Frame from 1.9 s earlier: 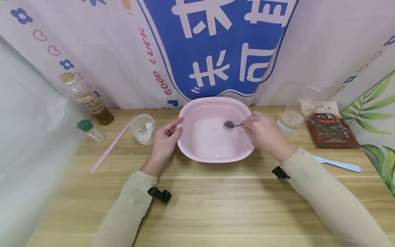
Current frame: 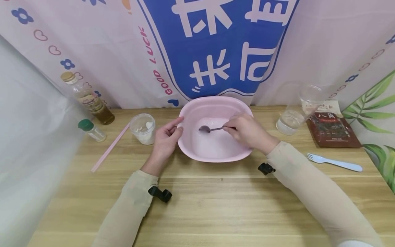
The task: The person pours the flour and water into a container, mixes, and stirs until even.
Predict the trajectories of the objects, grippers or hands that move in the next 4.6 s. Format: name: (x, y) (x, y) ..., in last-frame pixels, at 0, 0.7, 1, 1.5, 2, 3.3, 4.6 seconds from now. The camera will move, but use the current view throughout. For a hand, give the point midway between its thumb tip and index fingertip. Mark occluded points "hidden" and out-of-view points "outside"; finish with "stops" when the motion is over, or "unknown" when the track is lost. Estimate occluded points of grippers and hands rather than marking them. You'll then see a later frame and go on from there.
dark brown long-handled spoon: (220, 128) (237, 134) (239, 124) (225, 133) (238, 132) (234, 135) (241, 124)
right hand: (219, 130) (238, 132) (238, 125) (226, 134) (237, 132) (234, 136) (238, 121)

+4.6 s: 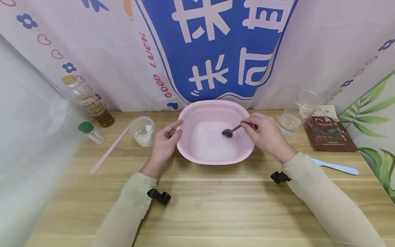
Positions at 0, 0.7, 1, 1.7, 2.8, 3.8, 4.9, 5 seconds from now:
dark brown long-handled spoon: (239, 127) (233, 129) (229, 135) (225, 147) (240, 135) (236, 126) (239, 134) (240, 128)
right hand: (236, 124) (226, 131) (225, 137) (227, 147) (238, 132) (234, 126) (239, 133) (238, 129)

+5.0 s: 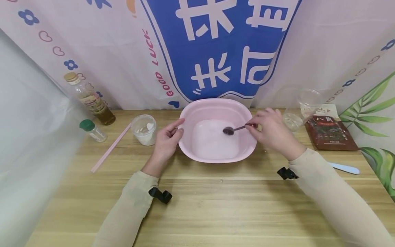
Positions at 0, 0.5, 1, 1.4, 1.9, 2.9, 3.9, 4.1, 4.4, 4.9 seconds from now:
dark brown long-handled spoon: (242, 127) (222, 134) (231, 135) (238, 124) (230, 141) (237, 142) (232, 127) (221, 132) (222, 139) (238, 136)
right hand: (240, 128) (222, 137) (233, 136) (238, 124) (233, 138) (239, 139) (227, 129) (220, 135) (224, 142) (241, 139)

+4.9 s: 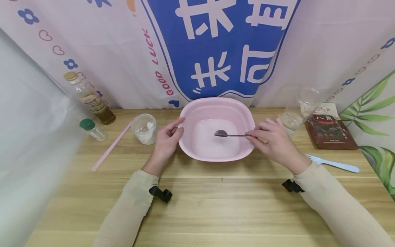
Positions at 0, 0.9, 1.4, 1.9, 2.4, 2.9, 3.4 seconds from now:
dark brown long-handled spoon: (238, 135) (250, 130) (274, 131) (291, 148) (284, 166) (280, 171) (274, 174)
right hand: (241, 138) (260, 135) (285, 138) (304, 159) (296, 173) (288, 180) (282, 185)

